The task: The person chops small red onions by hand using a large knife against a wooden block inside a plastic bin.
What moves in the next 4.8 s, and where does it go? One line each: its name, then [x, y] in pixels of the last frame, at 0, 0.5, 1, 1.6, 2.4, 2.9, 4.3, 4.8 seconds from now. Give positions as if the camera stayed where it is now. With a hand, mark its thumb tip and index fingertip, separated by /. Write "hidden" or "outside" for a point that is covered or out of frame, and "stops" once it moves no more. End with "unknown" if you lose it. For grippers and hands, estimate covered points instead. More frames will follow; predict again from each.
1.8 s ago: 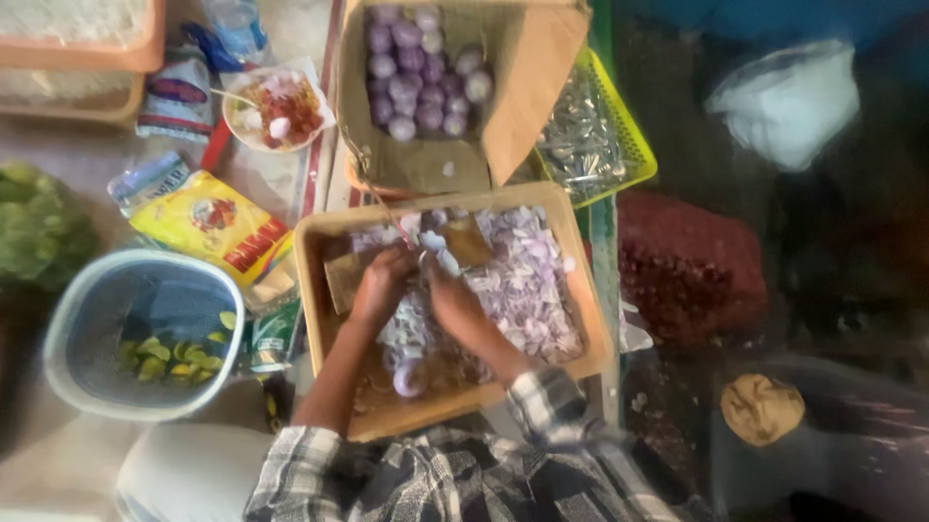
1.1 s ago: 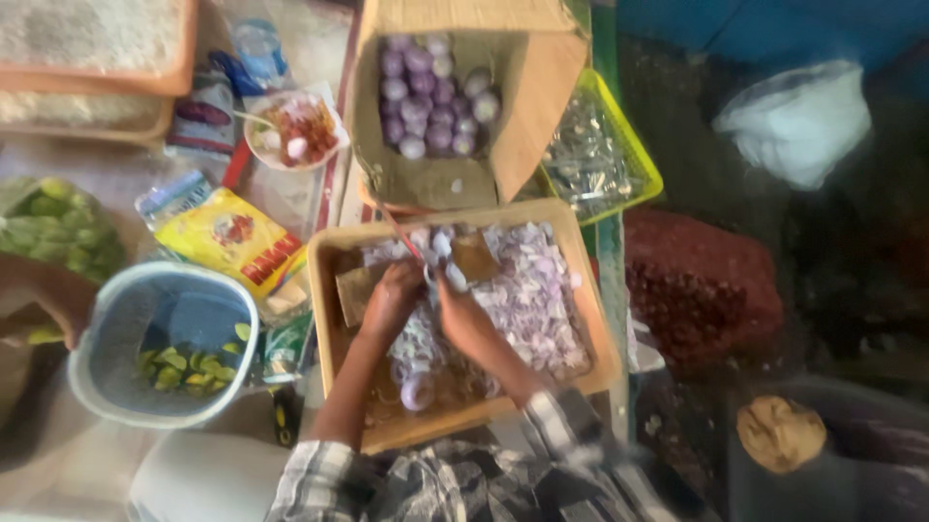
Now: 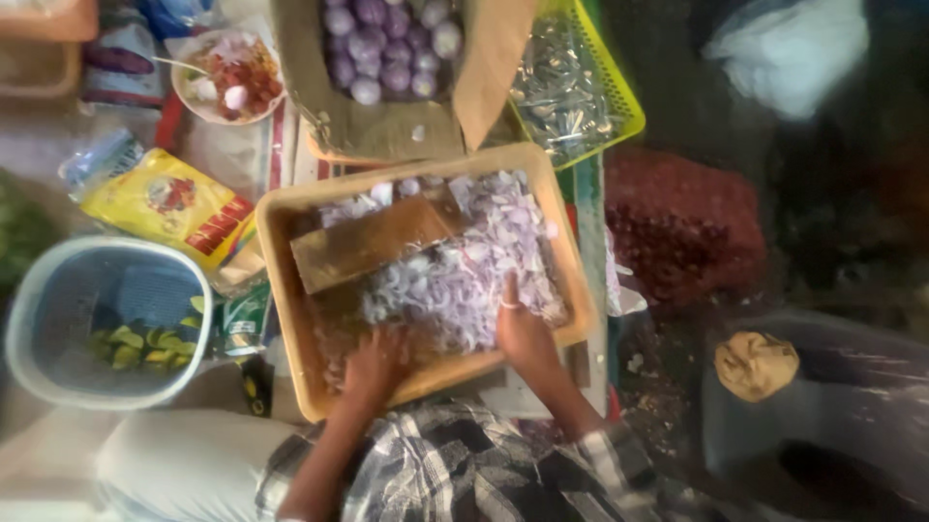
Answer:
large knife with red spine and black handle: [442, 230] [475, 249] [490, 267] [423, 260] [428, 273] [385, 252] [422, 265] [555, 311]
wooden cutting block: [376, 242] [376, 242] [376, 242] [393, 273] [390, 263] [385, 277] stops
peeled red onion, cut down to a half: [389, 335] [393, 316] [371, 238] [386, 288] [390, 282] [359, 300] [436, 345] [416, 359]
red onion half: hidden hidden hidden hidden hidden [381, 278] [391, 258] [391, 258]
left hand: [415, 361]/[402, 326] [398, 331]/[378, 301] [390, 259]/[361, 220] [387, 308]/[382, 273] [385, 297]/[382, 279] [347, 295]/[360, 279] [407, 326]/[442, 329] [443, 325]/[438, 335]
right hand: [499, 318]/[518, 269] [512, 317]/[530, 279] [500, 327]/[503, 340] [462, 327]/[466, 312] [437, 326]/[444, 325] [432, 324]/[436, 312] [447, 356]/[443, 343] [550, 364]/[563, 355]

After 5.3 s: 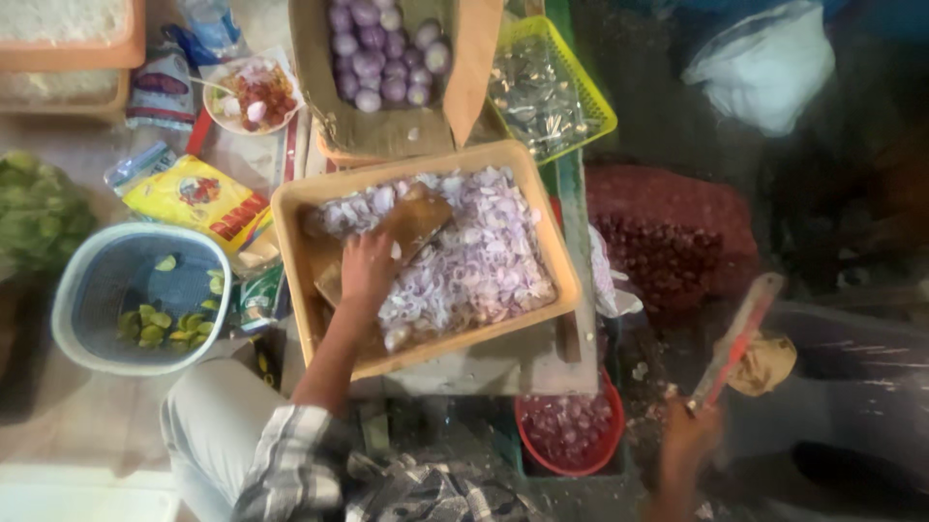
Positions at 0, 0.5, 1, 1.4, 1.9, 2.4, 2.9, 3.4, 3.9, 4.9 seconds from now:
large knife with red spine and black handle: [737, 345] [465, 270] [489, 262] [598, 330] [661, 301] [400, 234] [400, 252] [398, 252] [375, 240] [387, 250]
red onion half: [393, 249] [456, 335] [465, 355] [491, 352] [439, 308] [394, 269] [390, 268] [390, 264] [391, 262] [384, 267]
left hand: [404, 259]/[392, 234] [424, 307]/[466, 316] [446, 337]/[481, 335] [489, 334]/[494, 331] [397, 251]/[357, 239] [389, 282]/[391, 260] [391, 282]/[396, 278] [389, 282]/[399, 270] [393, 289]/[396, 270] [379, 289]/[380, 272]
right hand: [669, 391]/[682, 409] [485, 359]/[488, 369] [482, 361]/[470, 360] [566, 384]/[563, 386] [617, 358]/[626, 362] [445, 293]/[444, 267] [413, 286]/[409, 250] [414, 280]/[409, 258] [422, 289]/[414, 254] [418, 296]/[409, 258]

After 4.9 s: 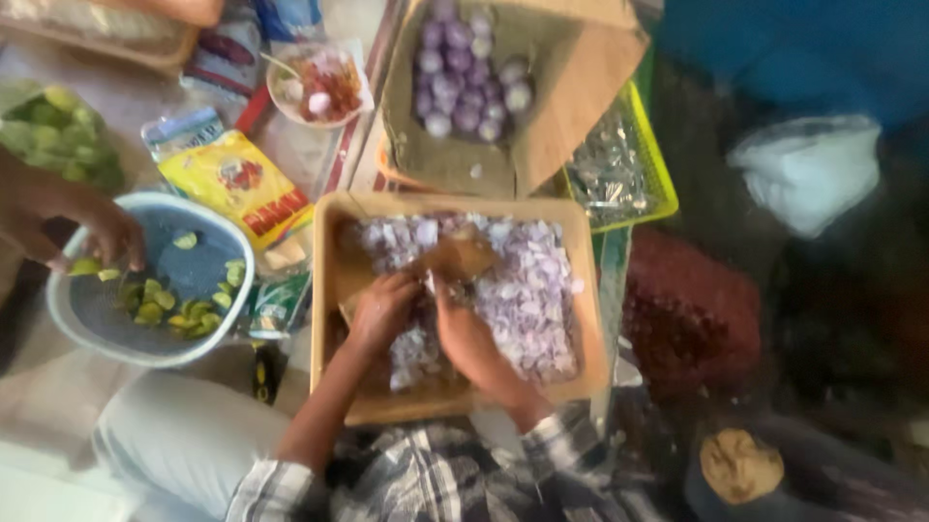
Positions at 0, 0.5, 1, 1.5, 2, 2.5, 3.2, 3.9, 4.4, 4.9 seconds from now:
large knife with red spine and black handle: [425, 264] [423, 269] [421, 272] [416, 270] [417, 268] [413, 270] [391, 258] [383, 249] [397, 256] [494, 251]
peeled red onion, cut down to a half: [404, 378] [404, 378] [404, 378] [404, 378] [404, 378] [404, 378] [404, 378] [404, 378] [404, 378] [419, 336]
left hand: [414, 304]/[421, 288] [414, 307]/[421, 294] [408, 302]/[418, 294] [406, 310]/[411, 291] [406, 313]/[408, 290] [401, 309]/[408, 294] [403, 305]/[412, 290] [408, 315]/[411, 292] [394, 336]/[401, 316] [420, 380]/[413, 369]
right hand: [446, 317]/[445, 277] [437, 304]/[435, 272] [434, 288]/[442, 281] [430, 306]/[429, 278] [438, 302]/[432, 269] [429, 305]/[424, 280] [436, 307]/[427, 277] [432, 314]/[426, 276] [443, 316]/[444, 278] [508, 336]/[529, 302]

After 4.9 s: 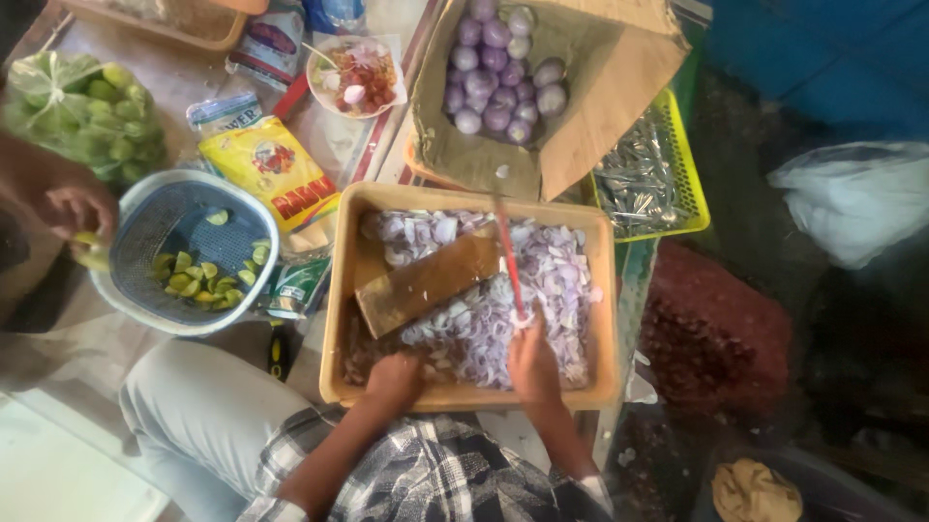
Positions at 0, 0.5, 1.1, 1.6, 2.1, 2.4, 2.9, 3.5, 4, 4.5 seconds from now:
large knife with red spine and black handle: [508, 254] [440, 252] [426, 233] [427, 237] [419, 240] [433, 255] [432, 256] [423, 256] [426, 258] [429, 266]
peeled red onion, cut down to a half: [424, 335] [442, 291] [438, 275] [439, 279] [439, 282] [442, 286] [439, 286] [439, 281] [433, 279] [430, 281]
left hand: [426, 377]/[421, 366] [434, 303]/[440, 287] [445, 295]/[444, 286] [444, 298]/[446, 288] [437, 297]/[443, 283] [444, 309]/[451, 296] [439, 319]/[445, 300] [434, 310]/[437, 293] [432, 312]/[430, 297] [428, 321]/[431, 301]
right hand: [517, 339]/[541, 307] [476, 333]/[484, 293] [453, 299]/[458, 260] [463, 303]/[463, 269] [455, 303]/[452, 266] [452, 306]/[451, 267] [459, 304]/[459, 272] [462, 313]/[461, 277] [460, 310]/[452, 274] [449, 307]/[448, 278]

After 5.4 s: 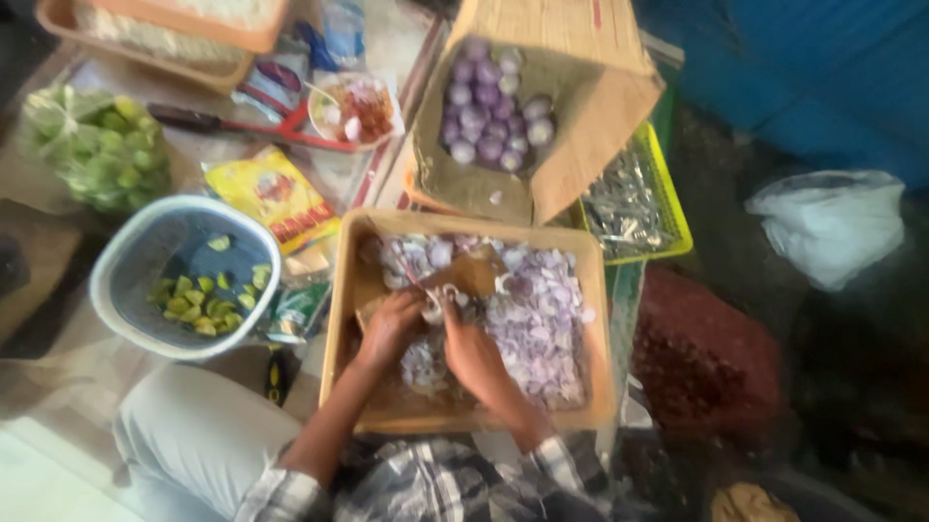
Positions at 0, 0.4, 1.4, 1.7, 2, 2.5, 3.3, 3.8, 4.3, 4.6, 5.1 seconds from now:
large knife with red spine and black handle: [420, 281] [421, 283] [417, 280] [417, 282] [414, 286] [407, 270] [403, 272] [405, 270] [435, 275] [549, 299] [529, 296]
left hand: [421, 326]/[426, 306] [423, 330]/[428, 311] [414, 312]/[421, 295] [409, 309]/[420, 293] [414, 315]/[421, 302] [410, 316]/[419, 302] [411, 315]/[419, 301] [414, 323]/[426, 307] [419, 329]/[425, 313] [423, 339]/[423, 329] [434, 365]/[420, 360]
right hand: [458, 333]/[449, 296] [444, 317]/[434, 287] [454, 334]/[445, 296] [450, 328]/[442, 293] [453, 326]/[437, 296] [447, 324]/[441, 289] [447, 328]/[441, 294] [455, 336]/[447, 304] [461, 343]/[470, 307] [546, 363]/[553, 355] [531, 370]/[537, 360]

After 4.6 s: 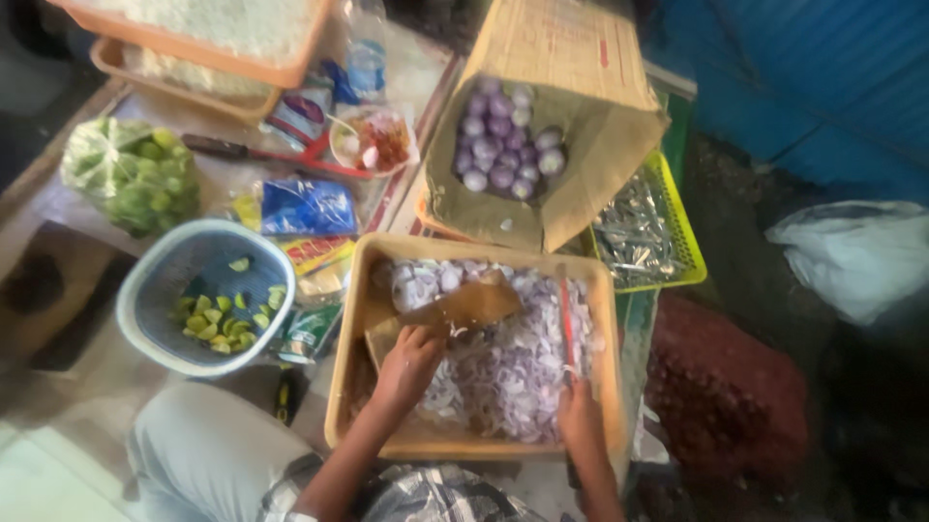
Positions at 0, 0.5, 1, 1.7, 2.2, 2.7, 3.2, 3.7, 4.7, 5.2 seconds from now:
large knife with red spine and black handle: [566, 322] [546, 318] [484, 358] [469, 354] [469, 354] [469, 354] [469, 354] [469, 354] hidden hidden
wooden cutting block: [443, 318] [451, 303] [445, 311] [434, 277] stops
small whole pinkish peeled onion: hidden hidden hidden hidden hidden [423, 289] [387, 272] [410, 285] [416, 283] [419, 280]
small whole purple peeled onion: hidden hidden hidden hidden hidden [422, 310] [402, 306] hidden hidden hidden
left hand: [440, 358]/[440, 348] [450, 384]/[436, 378] [450, 364]/[449, 350] [465, 298]/[445, 270] [464, 296]/[442, 269] [402, 299]/[438, 299] [374, 271]/[392, 267] [422, 293]/[405, 270] stops
right hand: [562, 387]/[570, 378] [547, 393]/[553, 383] [506, 416]/[533, 386] [531, 165]/[546, 152] [542, 167]/[557, 155] [412, 308]/[425, 280] [519, 177]/[529, 179] [518, 170]/[528, 163] [517, 177]/[525, 164] [504, 192]/[510, 180]

